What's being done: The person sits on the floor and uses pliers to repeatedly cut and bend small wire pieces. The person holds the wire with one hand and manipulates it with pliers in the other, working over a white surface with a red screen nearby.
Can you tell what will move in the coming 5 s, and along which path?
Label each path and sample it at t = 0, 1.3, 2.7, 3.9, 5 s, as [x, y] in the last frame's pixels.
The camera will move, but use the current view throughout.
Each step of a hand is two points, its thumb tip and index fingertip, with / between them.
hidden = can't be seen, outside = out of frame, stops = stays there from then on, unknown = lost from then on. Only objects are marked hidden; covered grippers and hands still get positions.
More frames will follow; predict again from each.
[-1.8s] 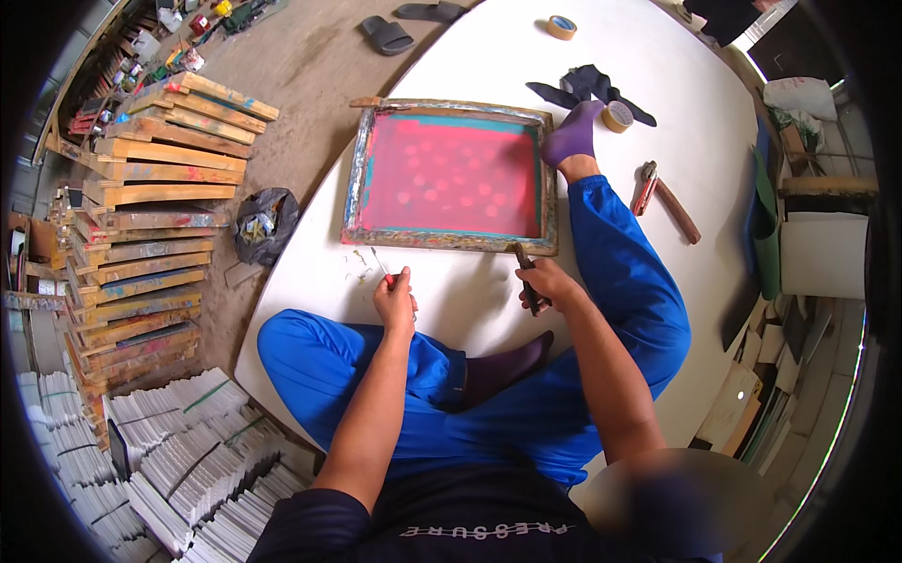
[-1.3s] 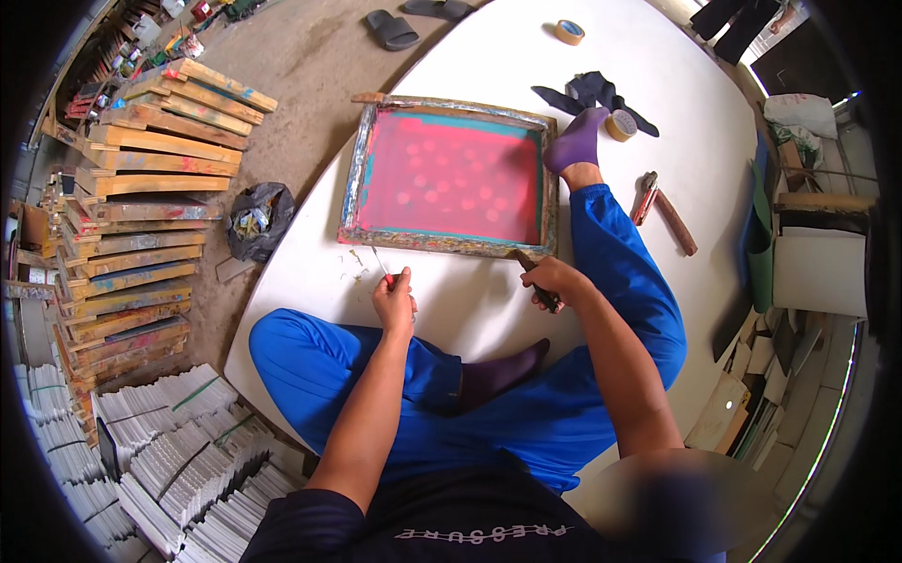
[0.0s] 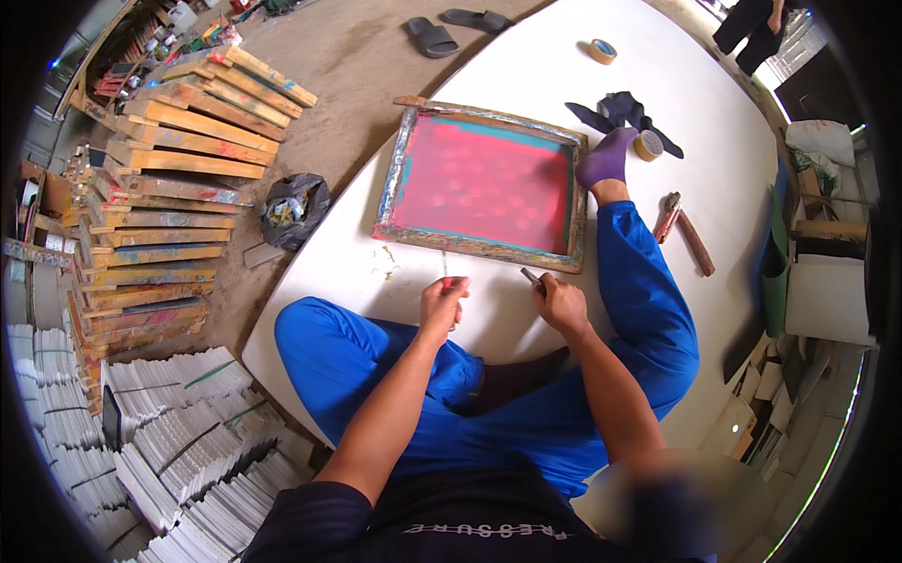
black pliers: [538, 284] [534, 300] [549, 287] [476, 308] [557, 290]
red-handled screwdriver: [447, 283] [431, 286] [450, 284] [380, 287] hidden
left hand: [466, 279]/[466, 284] [445, 278]/[447, 291] [468, 281]/[466, 293] [394, 268]/[397, 283] unknown
right hand: [537, 288]/[545, 286] [526, 296]/[521, 298] [544, 288]/[550, 296] [466, 305]/[467, 310] [546, 284]/[548, 298]

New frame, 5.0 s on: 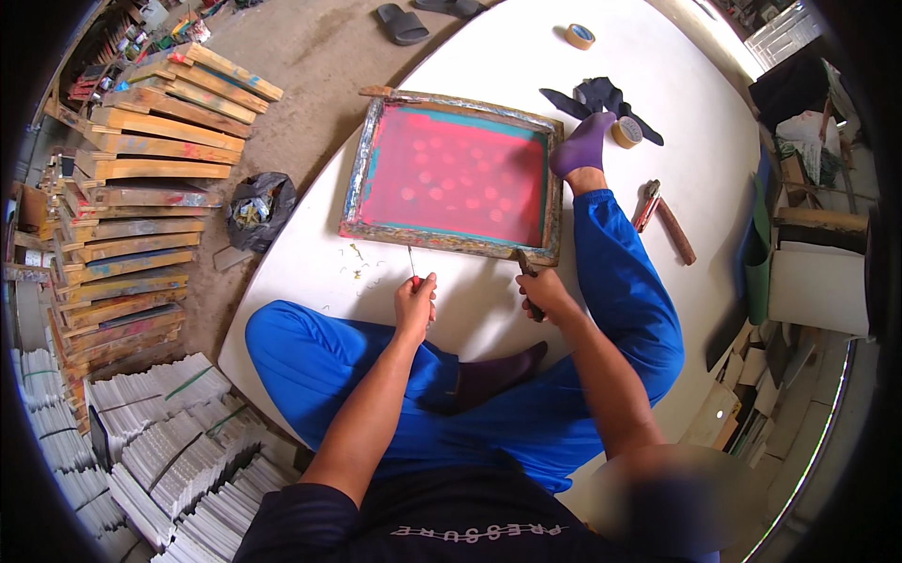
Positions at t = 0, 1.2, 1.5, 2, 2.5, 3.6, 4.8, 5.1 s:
black pliers: [531, 283] [536, 275] [489, 291] [436, 300] [502, 289] [525, 272] [525, 276] [512, 281]
red-handled screwdriver: hidden [417, 285] [426, 283] [395, 283] [356, 279] [427, 288] stops
right hand: [521, 277]/[523, 291] [532, 274]/[543, 269] [493, 294]/[503, 288] [444, 307]/[454, 300] [490, 285]/[493, 294] [522, 277]/[533, 286] [522, 276]/[535, 280] [506, 283]/[518, 285]

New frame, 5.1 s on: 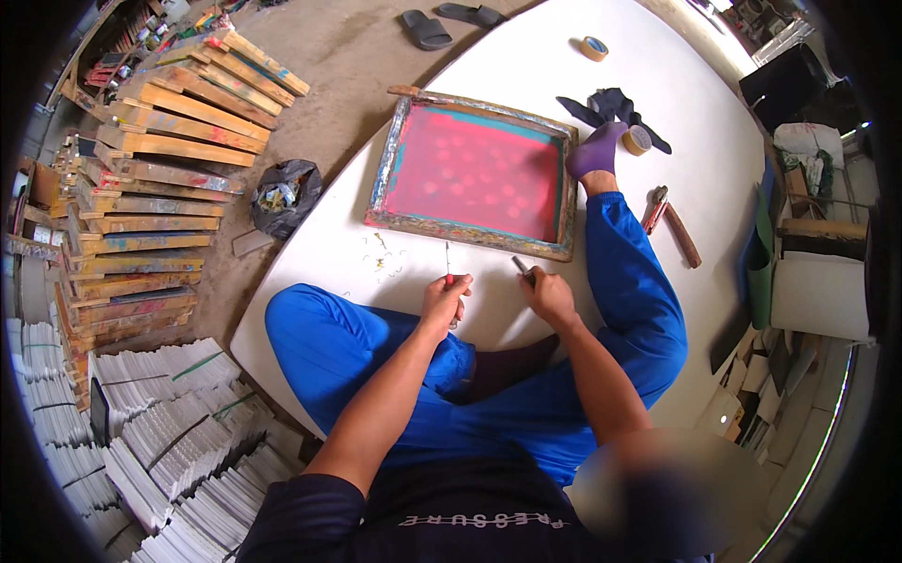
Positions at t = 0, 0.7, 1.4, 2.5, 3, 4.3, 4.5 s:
black pliers: [528, 276] [465, 291] [506, 289] [506, 289] [506, 289] [506, 289] [497, 284]
red-handled screwdriver: [450, 280] [401, 270] [413, 275] [417, 276] [417, 278] [386, 282] [411, 276]
left hand: [468, 276]/[470, 283] [417, 261]/[416, 267] [425, 265]/[428, 276] [429, 266]/[433, 279] [429, 268]/[433, 280] [394, 273]/[401, 275] [422, 270]/[428, 274]
right hand: [521, 279]/[533, 281] [463, 301]/[475, 297] [534, 249]/[538, 248] [537, 245]/[542, 246] [533, 240]/[537, 238] [441, 271]/[441, 264] [489, 293]/[504, 277]

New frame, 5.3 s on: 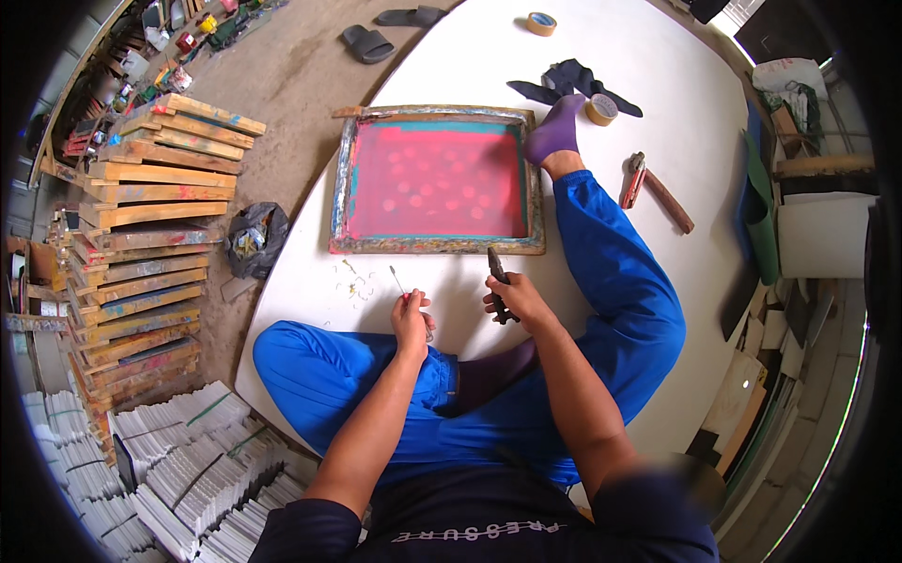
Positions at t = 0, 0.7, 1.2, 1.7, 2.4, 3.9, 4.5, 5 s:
black pliers: [500, 284] [510, 273] [510, 272] [504, 275] [507, 279] [450, 310] [476, 290] [495, 279]
red-handled screwdriver: [406, 297] [410, 290] [414, 289] [415, 290] [414, 290] [408, 289] [355, 299] [375, 292]
left hand: [415, 290]/[423, 295] [419, 284]/[426, 288] [424, 280]/[432, 287] [424, 284]/[432, 290] [422, 283]/[430, 290] [425, 282]/[430, 284] [362, 281]/[370, 290] [383, 281]/[390, 288]
right hand: [491, 278]/[491, 288] [503, 270]/[513, 286] [507, 268]/[515, 281] [502, 275]/[505, 287] [500, 277]/[502, 284] [444, 312]/[454, 321] [469, 284]/[471, 291] [486, 270]/[490, 284]

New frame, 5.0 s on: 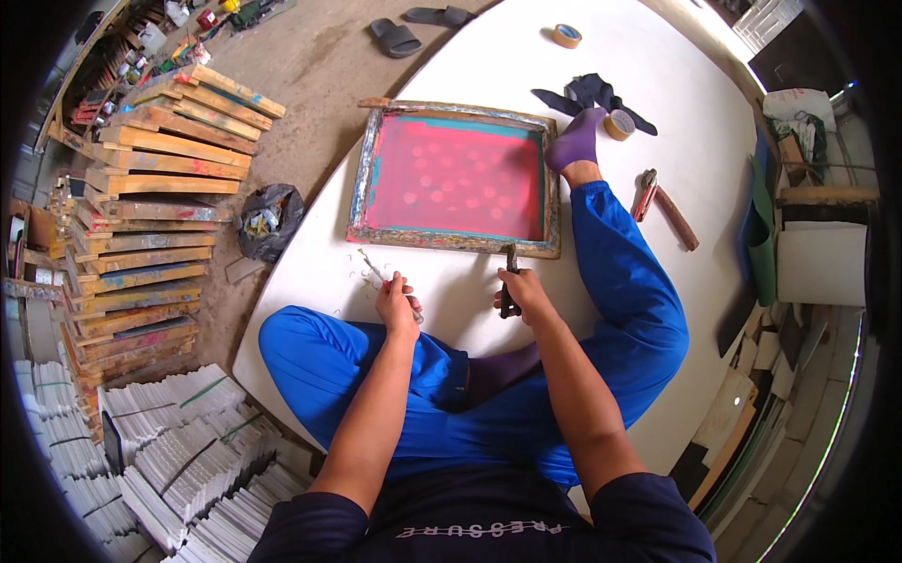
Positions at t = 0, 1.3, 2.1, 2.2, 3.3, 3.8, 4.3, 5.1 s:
black pliers: [510, 279] [508, 283] [452, 310] [458, 305] [509, 275] [508, 281] [457, 313] [495, 281]
red-handled screwdriver: [388, 284] [399, 285] [389, 287] [381, 286] [383, 284] [384, 285] [417, 286] [385, 286]
left hand: [397, 273]/[403, 281] [413, 275]/[417, 280] [404, 272]/[405, 284] [394, 269]/[396, 281] [395, 270]/[398, 280] [399, 271]/[401, 281] [437, 282]/[436, 284] [399, 271]/[399, 285]
right hand: [500, 270]/[502, 285] [500, 279]/[497, 286] [450, 306]/[446, 308] [455, 300]/[451, 302] [498, 278]/[500, 284] [497, 275]/[495, 281] [448, 312]/[445, 321] [488, 270]/[488, 280]

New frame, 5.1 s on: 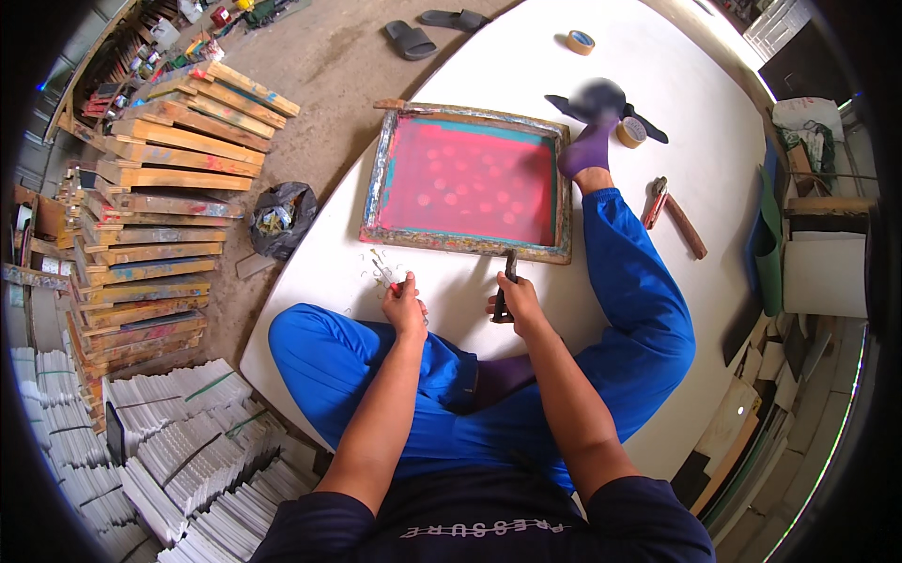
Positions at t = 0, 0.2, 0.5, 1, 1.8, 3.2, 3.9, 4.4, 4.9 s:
black pliers: [506, 284] [508, 283] [514, 279] [513, 281] [457, 313] [526, 279] [519, 280] [462, 308] [451, 314]
red-handled screwdriver: [396, 287] [402, 284] [413, 284] [410, 284] [417, 288] [398, 285] [398, 284] [423, 283] [411, 284]
left hand: [410, 272]/[410, 286] [418, 271]/[418, 285] [428, 271]/[428, 285] [425, 271]/[426, 285] [435, 280]/[435, 286] [408, 269]/[414, 282] [410, 270]/[415, 282] [442, 278]/[442, 279] [425, 275]/[424, 280]
right hand: [499, 274]/[498, 284] [498, 274]/[498, 285] [504, 281]/[502, 288] [502, 278]/[504, 287] [447, 313]/[446, 321] [513, 270]/[518, 280] [511, 276]/[511, 286] [453, 311]/[455, 319] [451, 308]/[443, 314]

